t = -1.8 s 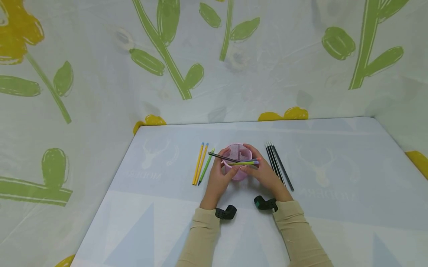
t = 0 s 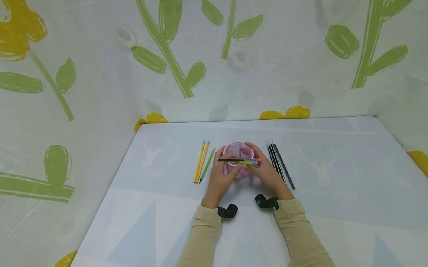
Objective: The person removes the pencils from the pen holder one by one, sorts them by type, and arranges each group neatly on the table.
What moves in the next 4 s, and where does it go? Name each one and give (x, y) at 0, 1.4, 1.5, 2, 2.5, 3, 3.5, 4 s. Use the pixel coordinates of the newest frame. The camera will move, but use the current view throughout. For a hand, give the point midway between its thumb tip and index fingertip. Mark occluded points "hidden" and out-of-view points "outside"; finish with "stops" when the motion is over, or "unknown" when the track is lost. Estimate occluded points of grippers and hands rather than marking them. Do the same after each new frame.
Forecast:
lime green pencil with blue eraser: (243, 162) (237, 159) (236, 158) (224, 155) (202, 153) (189, 162) (198, 158) (208, 158)
left hand: (238, 162) (241, 159) (240, 158) (226, 151) (189, 145) (180, 145) (193, 147) (207, 147)

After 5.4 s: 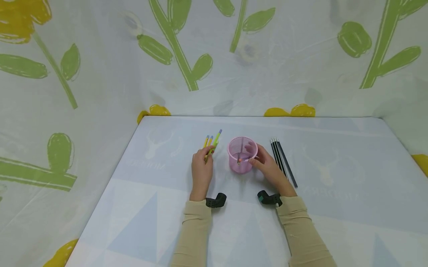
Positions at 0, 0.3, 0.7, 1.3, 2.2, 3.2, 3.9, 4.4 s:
yellow pencil with blue eraser: (209, 143) (207, 145) (208, 145) (208, 145) (206, 146) (197, 148) stops
green mechanical pencil: (215, 148) (214, 148) (212, 148) (210, 148) (208, 149) (199, 149) stops

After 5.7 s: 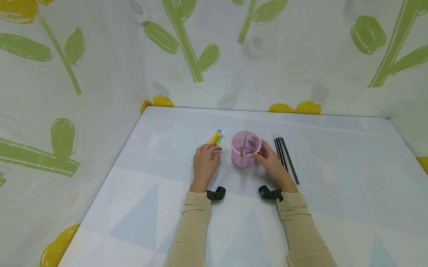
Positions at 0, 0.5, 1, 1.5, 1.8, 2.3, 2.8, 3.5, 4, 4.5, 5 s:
yellow pencil with blue eraser: (213, 139) (211, 139) (211, 140) (211, 140) (212, 140) (212, 140) (212, 140) (212, 141) (214, 141) (215, 140) (207, 149)
yellow pencil with blue eraser: (215, 139) (214, 139) (214, 140) (215, 140) (215, 140) (215, 139) (215, 140) (215, 140) (216, 140) (216, 140) (209, 149)

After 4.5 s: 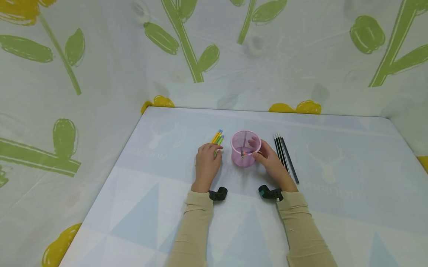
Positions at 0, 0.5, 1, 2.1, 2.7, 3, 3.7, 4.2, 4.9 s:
lime green pencil with blue eraser: (219, 144) (218, 148) (212, 156) stops
yellow pencil with blue eraser: (214, 139) (205, 148) stops
yellow pencil with blue eraser: (216, 139) (209, 149) stops
green mechanical pencil: (217, 141) (214, 145) (211, 150) stops
left hand: (220, 150) (222, 144) (234, 147) (239, 149) stops

